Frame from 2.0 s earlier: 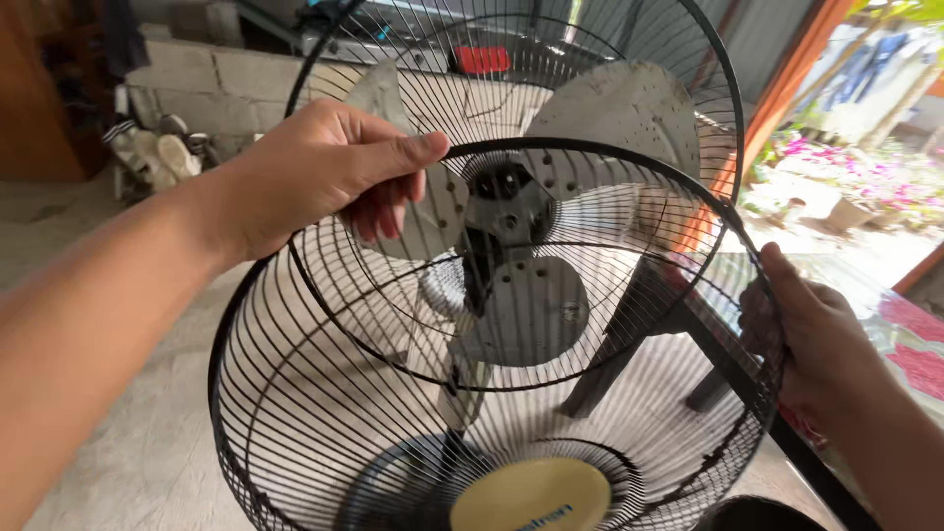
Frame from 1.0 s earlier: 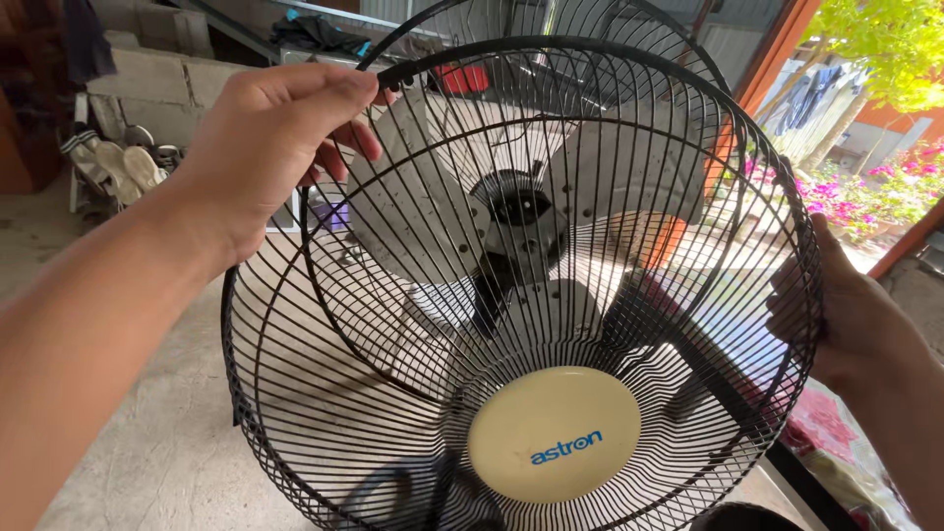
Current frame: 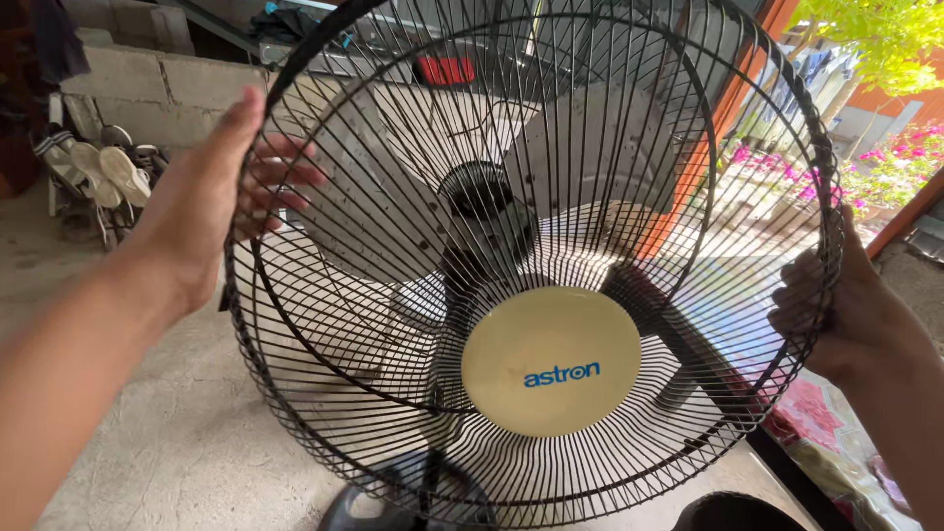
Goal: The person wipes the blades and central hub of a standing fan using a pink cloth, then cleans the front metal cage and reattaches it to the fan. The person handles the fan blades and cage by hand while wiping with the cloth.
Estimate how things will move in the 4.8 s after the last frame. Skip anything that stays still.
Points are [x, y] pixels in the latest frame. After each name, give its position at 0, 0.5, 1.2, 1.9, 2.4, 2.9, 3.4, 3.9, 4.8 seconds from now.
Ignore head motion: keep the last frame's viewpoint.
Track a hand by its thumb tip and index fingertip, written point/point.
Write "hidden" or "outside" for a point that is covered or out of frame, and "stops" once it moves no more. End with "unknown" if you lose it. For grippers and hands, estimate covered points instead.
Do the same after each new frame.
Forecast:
black wire front fan cage with cream badge: [540, 295] [529, 310] [552, 265] [546, 272] [544, 269] [539, 267] [540, 268] [534, 270] [532, 263]
left hand: [246, 99]/[307, 165] [186, 191]/[258, 251] [233, 95]/[235, 160] [243, 95]/[240, 160] [220, 130]/[231, 157] [215, 236]/[228, 230] [212, 241]/[234, 246] [213, 241]/[223, 235] [213, 254]/[252, 239]
right hand: [850, 217]/[824, 273] [832, 235]/[807, 291] [819, 257]/[812, 310] [795, 277]/[784, 332] [786, 278]/[770, 321] [790, 271]/[769, 314] [769, 286]/[750, 304] [757, 305]/[740, 306] [774, 279]/[715, 280]

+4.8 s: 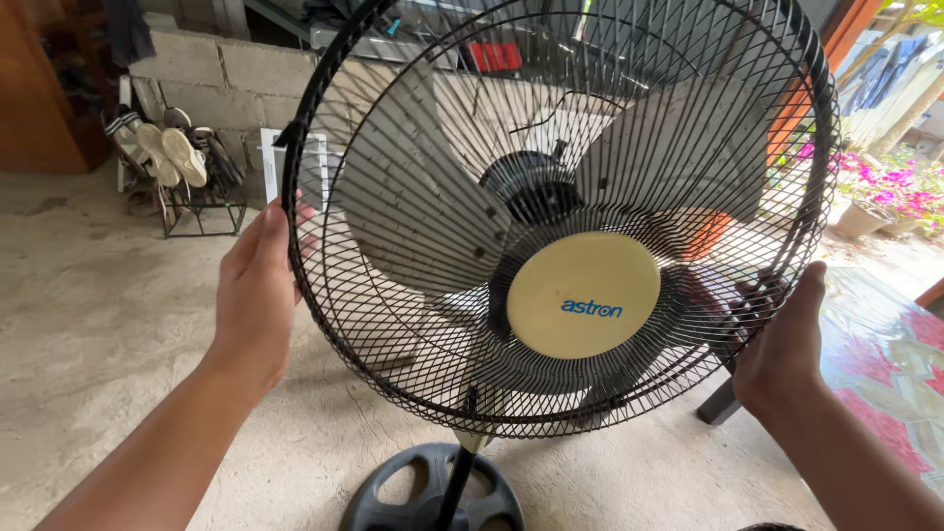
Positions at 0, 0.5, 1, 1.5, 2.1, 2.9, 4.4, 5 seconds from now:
black wire front fan cage with cream badge: [571, 240] [580, 242] [586, 240] [586, 239] [580, 242] [586, 243] [568, 244] [548, 247]
left hand: [275, 215]/[307, 205] [285, 222]/[290, 211] [288, 199]/[302, 194] [285, 151]/[310, 152] [282, 121]/[299, 126] [247, 155]/[307, 132] [283, 163]/[297, 134] [325, 183]/[278, 126]
right hand: [821, 267]/[756, 270] [775, 288]/[757, 279] [788, 290]/[774, 288] [800, 298]/[770, 291] [803, 302]/[771, 294] [819, 306]/[780, 297] [816, 324]/[774, 313] [803, 310]/[776, 294]

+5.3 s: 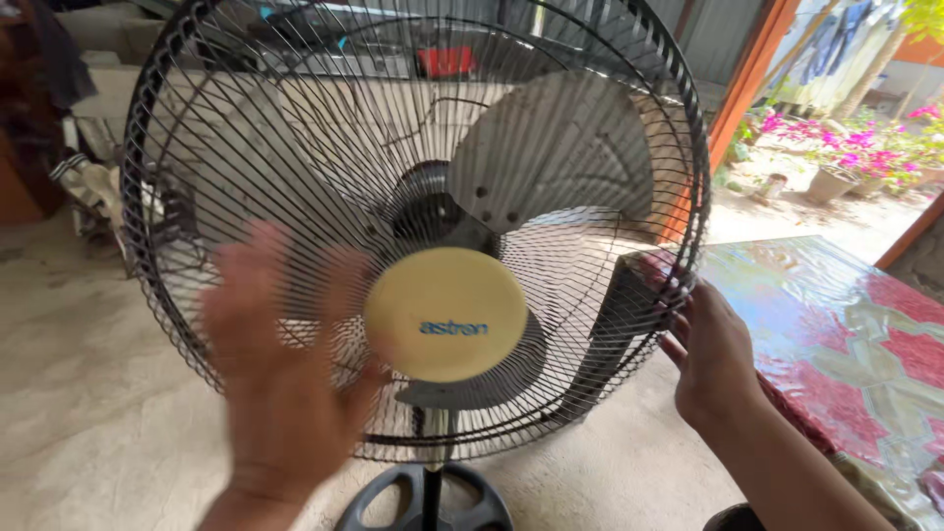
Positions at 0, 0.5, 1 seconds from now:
black wire front fan cage with cream badge: [428, 254] [412, 243] [409, 248]
left hand: [385, 336]/[334, 251] [588, 377]/[638, 330] [598, 362]/[631, 315]
right hand: [692, 282]/[673, 278] [689, 278]/[666, 262] [682, 278]/[662, 263]

